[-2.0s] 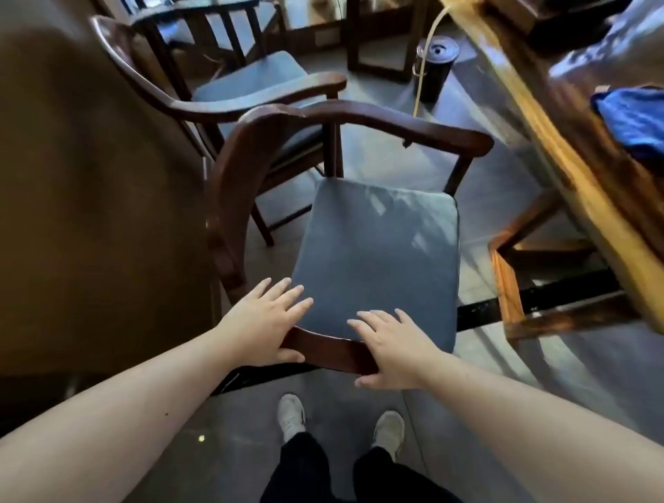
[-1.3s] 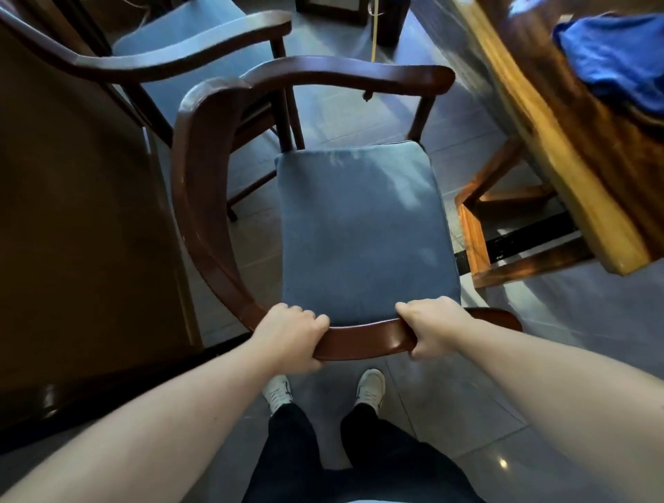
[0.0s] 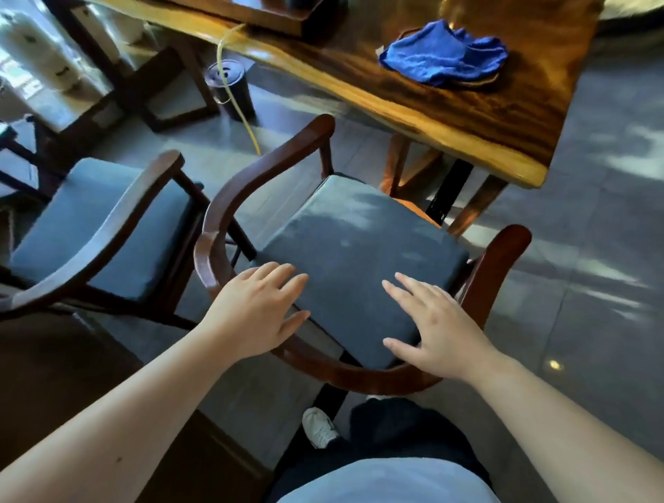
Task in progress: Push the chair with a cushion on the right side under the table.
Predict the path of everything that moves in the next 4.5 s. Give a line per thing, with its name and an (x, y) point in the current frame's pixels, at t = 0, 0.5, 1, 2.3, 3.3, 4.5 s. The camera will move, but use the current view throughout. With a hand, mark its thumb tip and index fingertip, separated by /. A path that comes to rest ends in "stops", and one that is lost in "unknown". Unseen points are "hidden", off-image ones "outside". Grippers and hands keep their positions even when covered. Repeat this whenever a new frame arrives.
wooden armchair with blue cushion: (358, 264) (358, 264) (358, 264) (362, 261) (360, 241) (380, 237)
left hand: (307, 311)/(300, 278) (284, 253)/(284, 229) (242, 253)/(256, 235) (247, 294)/(260, 291) (283, 290)/(292, 289) (333, 291)/(342, 291)
right hand: (386, 337)/(385, 281) (359, 314)/(371, 264) (293, 325)/(330, 292) (356, 377)/(353, 353) (395, 353)/(397, 337) (456, 339)/(450, 326)

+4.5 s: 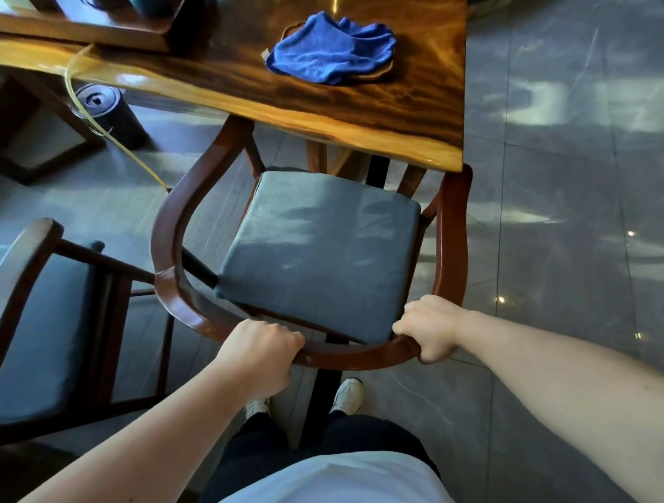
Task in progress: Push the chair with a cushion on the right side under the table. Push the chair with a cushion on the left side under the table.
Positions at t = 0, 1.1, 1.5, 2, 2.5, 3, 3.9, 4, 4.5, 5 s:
wooden armchair with blue cushion: (322, 254) (58, 237) stops
wooden armchair with blue cushion: (47, 337) (47, 337) (47, 337) (47, 337) (47, 337) outside outside outside outside outside
left hand: (284, 354)/(295, 348) (230, 369)/(214, 324) (44, 361)/(25, 325) outside outside outside outside outside outside outside
right hand: (424, 353)/(416, 340) (293, 361)/(273, 303) (113, 351)/(92, 291) outside outside outside/(7, 334) outside/(29, 308) outside/(43, 298) (43, 292)/(79, 267) outside/(8, 325)

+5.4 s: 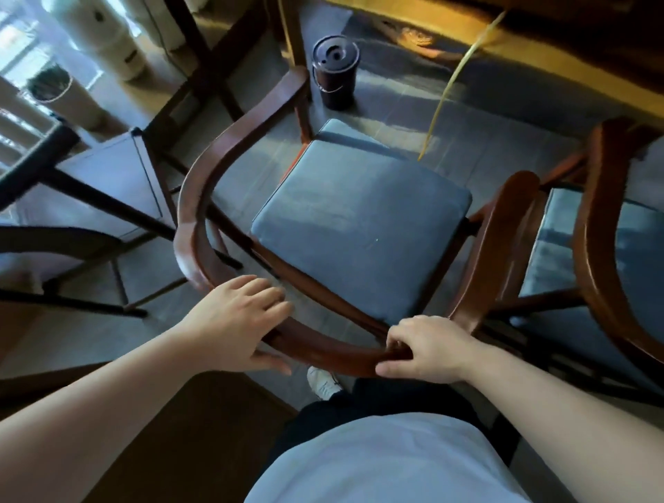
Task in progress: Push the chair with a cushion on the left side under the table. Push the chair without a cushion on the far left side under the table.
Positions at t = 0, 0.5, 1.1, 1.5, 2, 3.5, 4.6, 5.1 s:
wooden armchair with blue cushion: (358, 223) (348, 217) (343, 196) (363, 172) (387, 166) (241, 69) stops
wooden chair without a cushion: (88, 207) (88, 207) (88, 207) (88, 207) (88, 207) (88, 207) (88, 207) (14, 176)
left hand: (294, 362)/(287, 308) (255, 328)/(264, 313) (249, 286)/(246, 269) (285, 252)/(283, 231) (354, 237)/(357, 221) (115, 201)/(87, 164) outside outside
right hand: (375, 367)/(389, 348) (330, 373)/(323, 338) (309, 327)/(316, 304) (334, 283)/(345, 265) (392, 263)/(402, 243) (210, 209)/(204, 173) outside outside

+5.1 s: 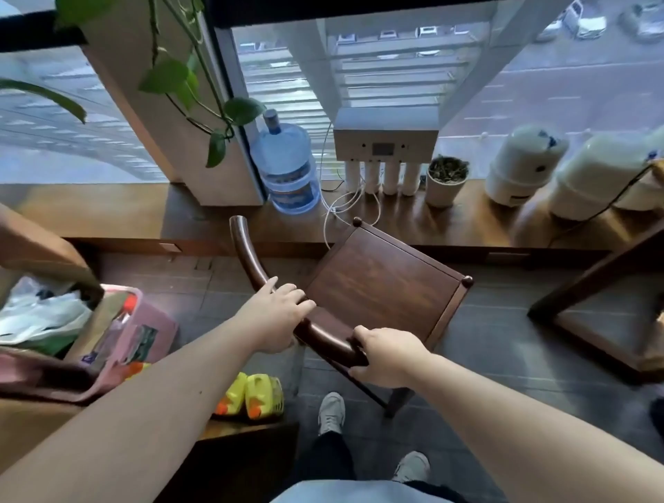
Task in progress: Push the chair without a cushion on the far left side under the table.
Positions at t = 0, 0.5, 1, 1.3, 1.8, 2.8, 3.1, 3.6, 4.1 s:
wooden chair without a cushion: (379, 290) (371, 278) (392, 302) (450, 327) (562, 386) (596, 359) (616, 367) (617, 382) (615, 388)
left hand: (292, 337)/(312, 300) (295, 327)/(300, 320) (320, 348)/(323, 340) (376, 369)/(380, 361) (466, 387)/(478, 384) (518, 294)/(526, 304) (532, 303)/(539, 308) (540, 319)/(541, 324) (525, 327)/(535, 334)
right hand: (350, 367)/(359, 342) (355, 381)/(362, 371) (400, 403)/(403, 408) (460, 456)/(461, 456) outside/(539, 500) (544, 423)/(549, 416) (554, 426)/(566, 427) (560, 456)/(570, 454) (561, 471)/(579, 476)

